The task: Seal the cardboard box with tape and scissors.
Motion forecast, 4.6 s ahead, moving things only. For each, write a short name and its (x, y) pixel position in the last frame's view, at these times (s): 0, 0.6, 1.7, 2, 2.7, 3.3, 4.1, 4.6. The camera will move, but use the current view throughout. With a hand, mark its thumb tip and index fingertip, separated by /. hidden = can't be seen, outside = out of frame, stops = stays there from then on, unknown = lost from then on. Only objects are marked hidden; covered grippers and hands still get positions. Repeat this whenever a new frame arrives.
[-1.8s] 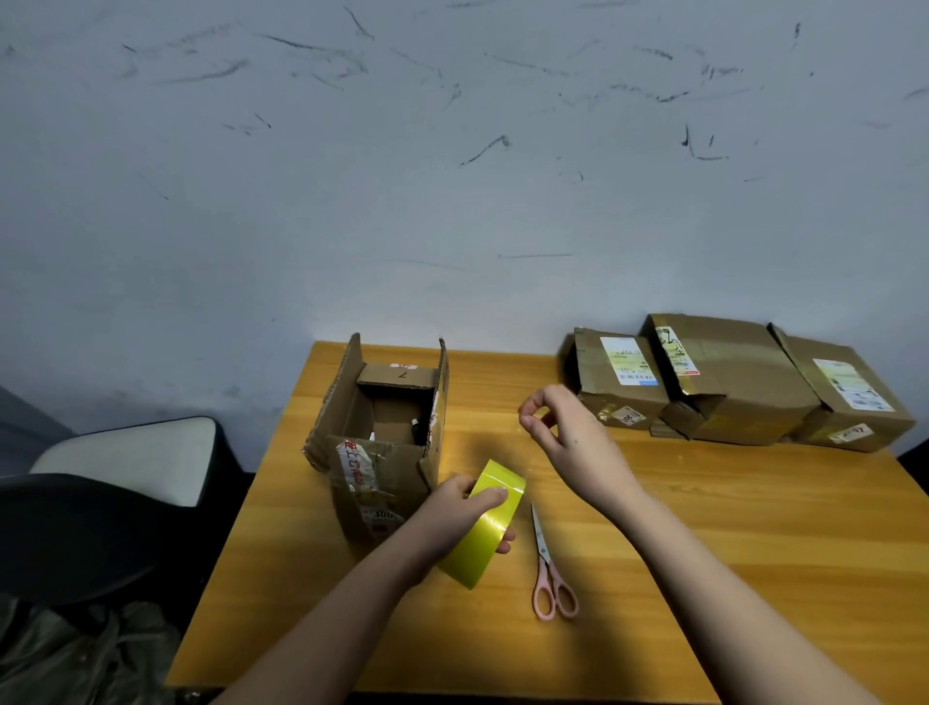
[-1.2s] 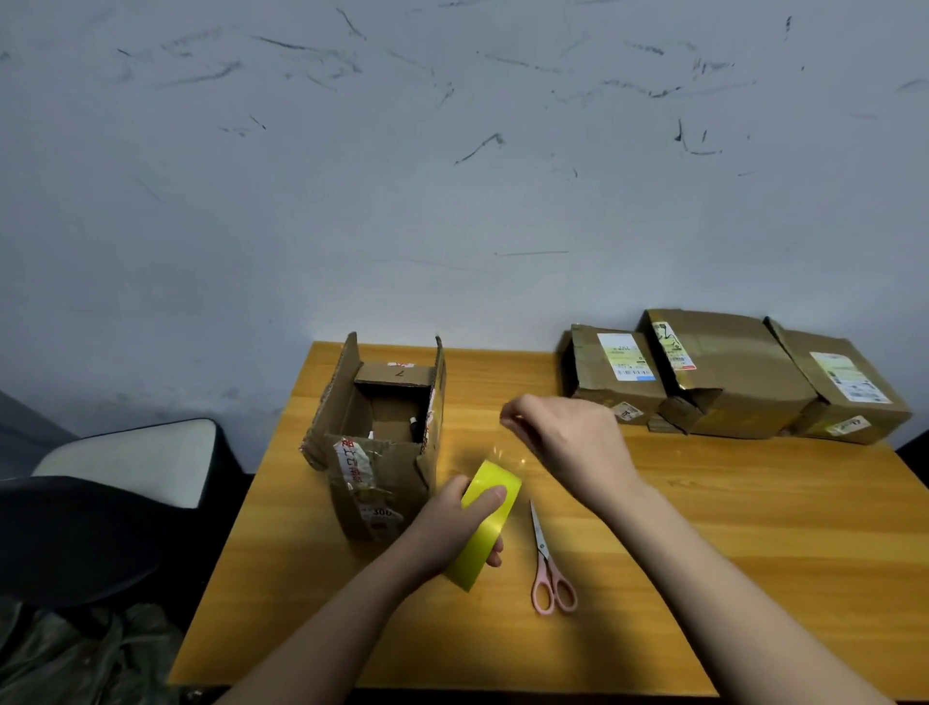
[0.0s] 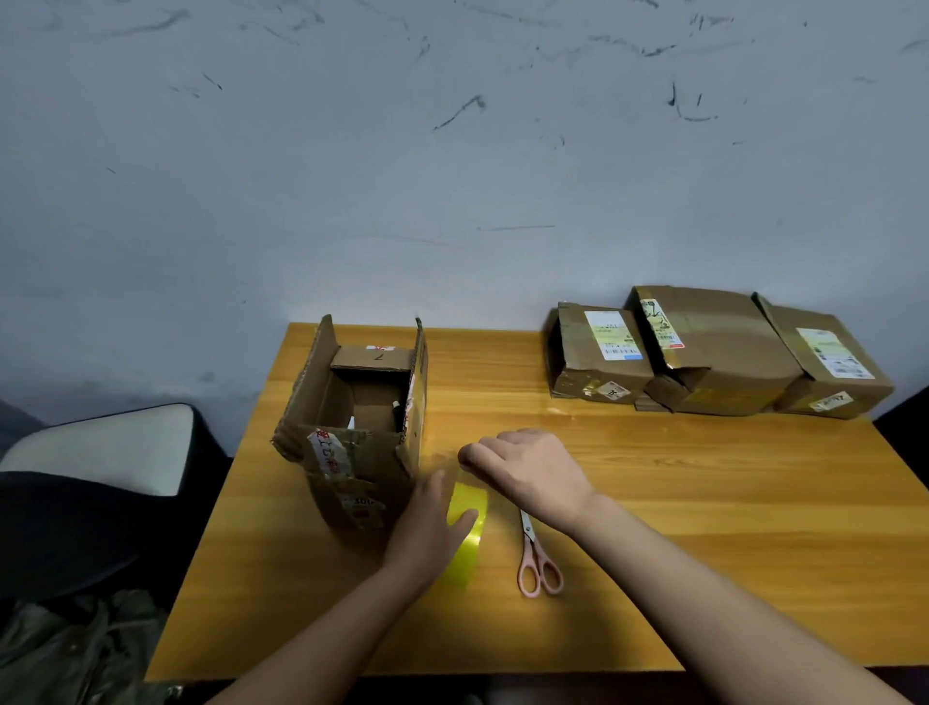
pink-handled scissors: (534, 551) (534, 551) (559, 534) (551, 542) (520, 527) (520, 530) (520, 523) (539, 511)
left hand: (473, 506)/(448, 471) (484, 473)/(474, 471) (462, 464)/(458, 485) (467, 465)/(466, 487) (459, 460)/(461, 481) (470, 567)/(463, 475) (477, 553)/(468, 465) (481, 564)/(469, 468)
right hand: (471, 459)/(470, 455) (478, 458)/(484, 425) (564, 565)/(580, 557) (560, 587)/(589, 545) (534, 539)/(559, 512) (531, 542)/(559, 517) (551, 555)/(559, 522) (563, 559)/(577, 515)

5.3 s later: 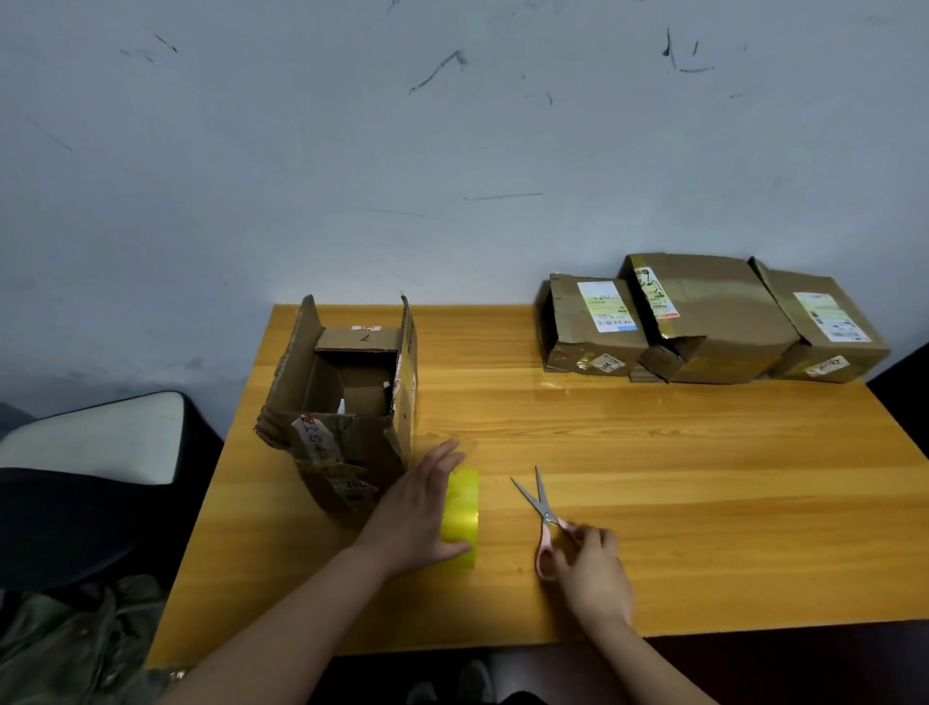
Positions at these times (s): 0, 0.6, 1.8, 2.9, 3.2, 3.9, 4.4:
yellow tape roll: (459, 517) (464, 523) (463, 545) stops
left hand: (473, 552)/(461, 450) (469, 515)/(431, 428) (441, 418)/(458, 435) (333, 424)/(335, 419) (346, 427)/(346, 419) (345, 412)/(363, 399) (342, 422)/(355, 415)
right hand: (551, 540)/(572, 529) (490, 528)/(489, 519) (461, 410)/(465, 424) (366, 372)/(354, 357) (386, 355)/(372, 353) (374, 420)/(357, 372) (359, 432)/(348, 383)

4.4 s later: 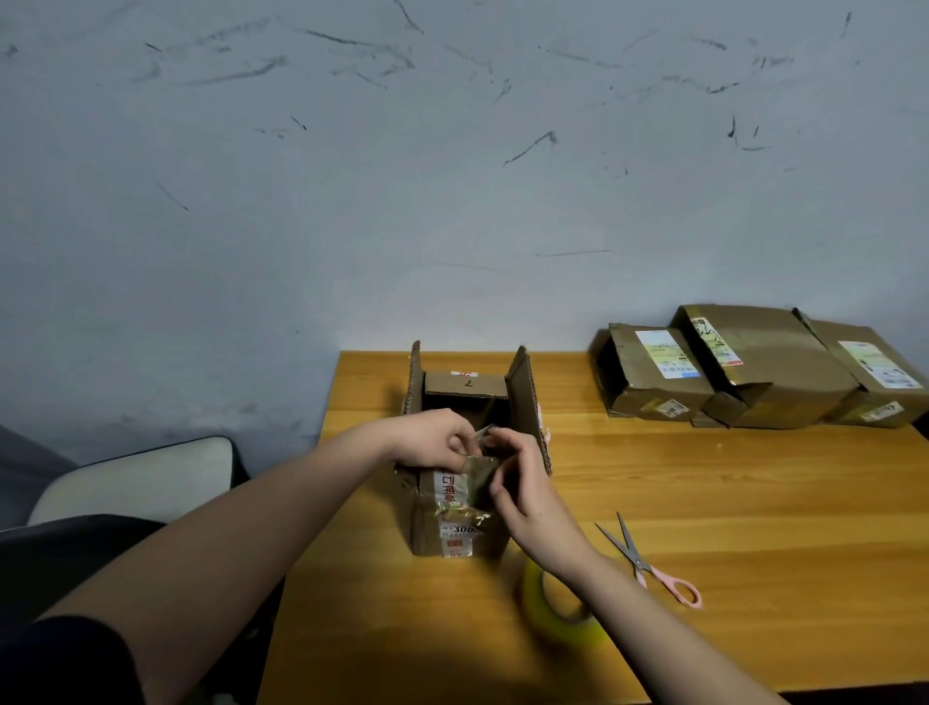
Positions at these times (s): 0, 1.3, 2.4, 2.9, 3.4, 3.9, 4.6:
left hand: (466, 466)/(475, 459) (451, 473)/(470, 451) (467, 468)/(477, 455) (476, 455)/(478, 457) (471, 490)/(466, 436) (475, 458)/(462, 466) (473, 458)/(460, 436)
right hand: (493, 476)/(487, 427) (476, 479)/(481, 427) (482, 451)/(489, 432) (476, 472)/(484, 419) (479, 487)/(489, 417) (486, 443)/(497, 429) (492, 440)/(499, 422)

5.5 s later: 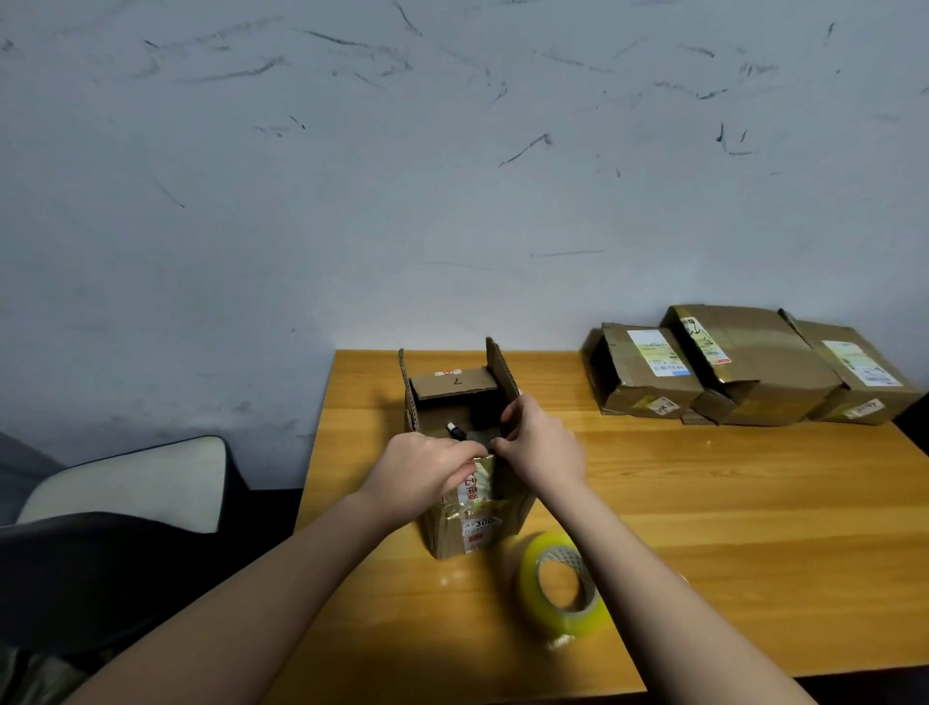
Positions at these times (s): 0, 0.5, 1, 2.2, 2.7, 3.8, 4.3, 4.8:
left hand: (478, 463)/(482, 454) (471, 464)/(473, 459) (470, 480)/(465, 475) (459, 476)/(442, 470) (458, 462)/(441, 462) (444, 424)/(454, 440) (449, 463)/(445, 454) (458, 460)/(446, 452)
right hand: (495, 436)/(505, 415) (496, 461)/(495, 453) (493, 475)/(491, 458) (459, 480)/(470, 462) (475, 464)/(480, 459) (466, 440)/(465, 444) (474, 465)/(482, 460) (459, 459)/(476, 450)

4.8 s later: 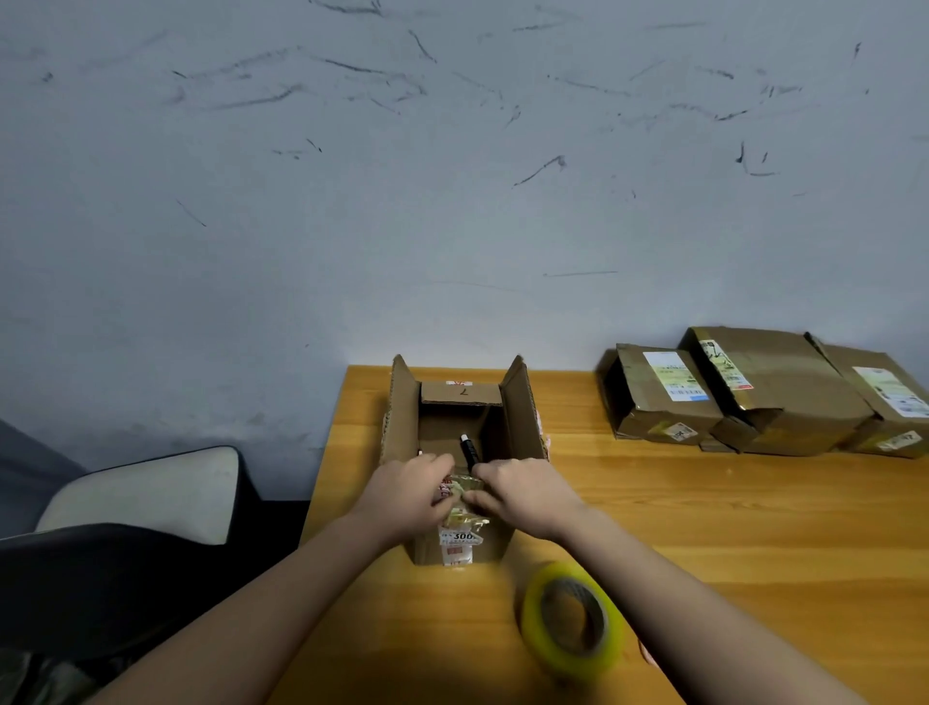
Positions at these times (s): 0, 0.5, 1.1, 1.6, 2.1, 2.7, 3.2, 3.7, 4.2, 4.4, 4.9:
narrow cardboard box with red-printed tape: (460, 464) (460, 465) (463, 461) (465, 461) (467, 456) (470, 457) (461, 468) (456, 472) (456, 471) (458, 473) (462, 487)
left hand: (461, 486)/(449, 478) (437, 455)/(439, 456) (446, 540)/(443, 491) (449, 450)/(455, 411) (461, 451)/(449, 410) (449, 444)/(437, 402) (457, 465)/(451, 426) (453, 469)/(435, 422) (452, 473)/(436, 424) (454, 474)/(439, 432) (454, 467)/(450, 441)
right hand: (462, 486)/(481, 477) (484, 472)/(473, 456) (498, 535)/(495, 489) (472, 440)/(475, 389) (470, 454)/(470, 406) (502, 414)/(505, 391) (476, 450)/(488, 416) (466, 461)/(469, 426) (459, 459)/(467, 422) (461, 461)/(468, 437) (484, 485)/(486, 441)

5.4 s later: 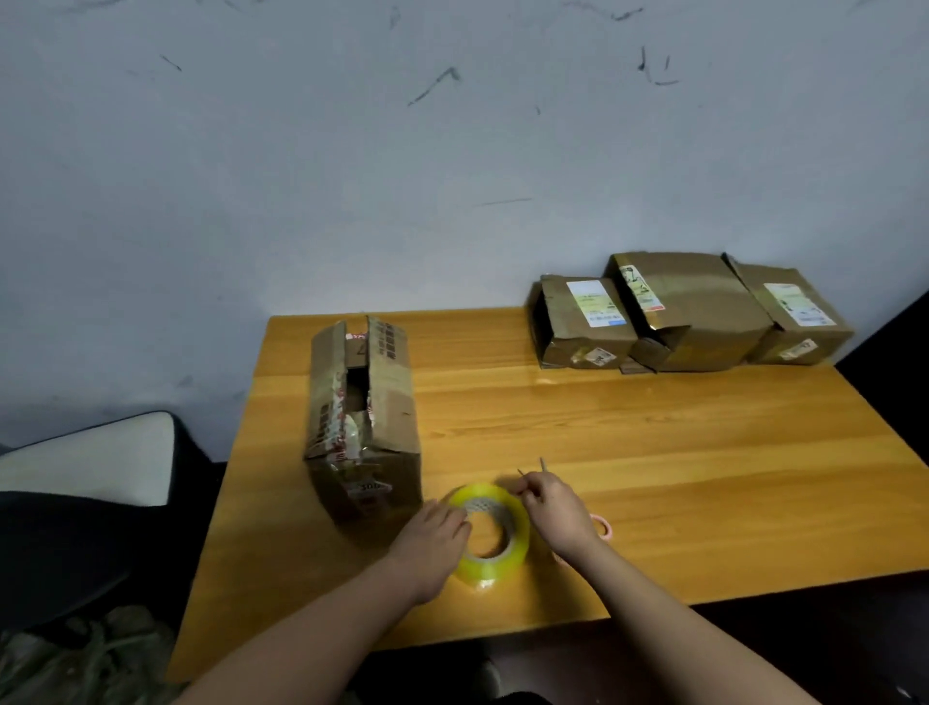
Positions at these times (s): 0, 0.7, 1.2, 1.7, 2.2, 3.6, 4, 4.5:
yellow tape roll: (485, 533) (516, 474) (475, 374) (391, 351) (319, 330) (332, 371) (321, 378) (278, 396)
left hand: (433, 584)/(452, 535) (518, 516)/(513, 476) (484, 435)/(469, 378) (417, 395)/(420, 331) (362, 336)/(357, 333) (371, 380)/(349, 380) (340, 323)/(349, 347) (311, 379)/(316, 363)
right hand: (529, 491)/(514, 491) (524, 472)/(533, 418) (501, 350)/(512, 304) (413, 359)/(411, 288) (372, 323)/(376, 309) (393, 300)/(394, 310) (348, 218)/(349, 232) (331, 211)/(331, 221)

